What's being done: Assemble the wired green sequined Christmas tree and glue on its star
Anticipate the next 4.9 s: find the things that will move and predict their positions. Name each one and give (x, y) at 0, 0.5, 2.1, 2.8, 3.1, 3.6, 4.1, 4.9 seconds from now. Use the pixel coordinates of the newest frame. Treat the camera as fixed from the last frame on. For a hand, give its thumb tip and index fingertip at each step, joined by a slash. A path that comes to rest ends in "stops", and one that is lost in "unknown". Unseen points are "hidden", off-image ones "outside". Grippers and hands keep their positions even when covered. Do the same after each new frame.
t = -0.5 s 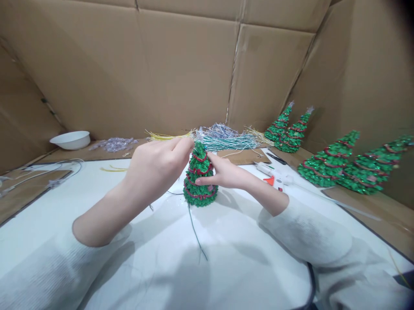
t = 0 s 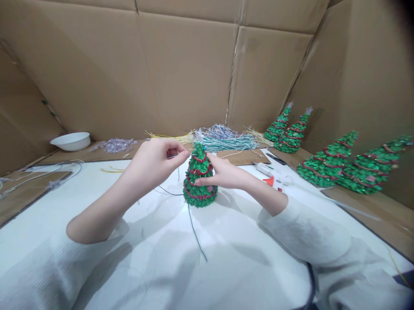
green sequined Christmas tree: (199, 178) (199, 178) (198, 175) (194, 198) (197, 191) (194, 201) (192, 209) (189, 201)
thin green wire: (138, 180) (125, 152) (181, 137) (181, 146) (176, 129) (176, 141) (174, 144) (156, 284)
left hand: (189, 154)/(184, 164) (189, 152)/(188, 158) (171, 143)/(168, 137) (183, 150)/(182, 149) (161, 144)/(164, 142) (171, 131)/(171, 137) (168, 128)/(160, 119) (191, 149)/(187, 154)
right hand: (194, 183)/(196, 163) (193, 183)/(195, 162) (191, 168)/(193, 162) (184, 175)/(186, 180) (189, 162)/(188, 174) (183, 174)/(185, 184) (181, 182)/(184, 190) (183, 172)/(189, 192)

